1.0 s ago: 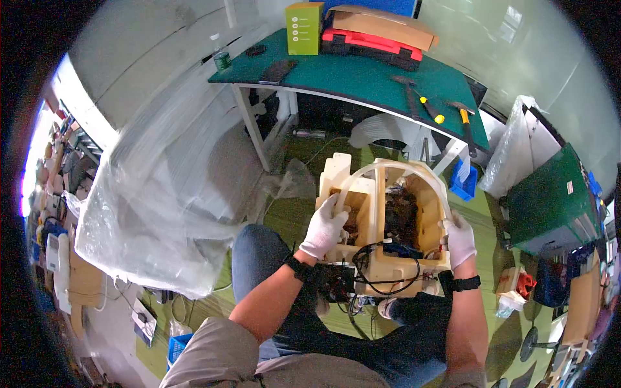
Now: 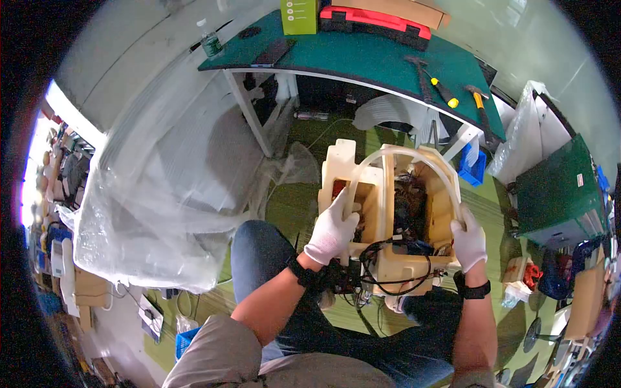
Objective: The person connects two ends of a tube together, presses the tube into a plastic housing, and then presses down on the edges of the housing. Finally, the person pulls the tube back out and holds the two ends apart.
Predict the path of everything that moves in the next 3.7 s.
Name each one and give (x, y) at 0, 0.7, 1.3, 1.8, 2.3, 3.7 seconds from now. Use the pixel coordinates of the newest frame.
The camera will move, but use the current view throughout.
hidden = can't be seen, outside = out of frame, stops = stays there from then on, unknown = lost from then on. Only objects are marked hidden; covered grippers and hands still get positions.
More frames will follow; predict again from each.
translucent white flexible tube: (404, 151) (411, 153) stops

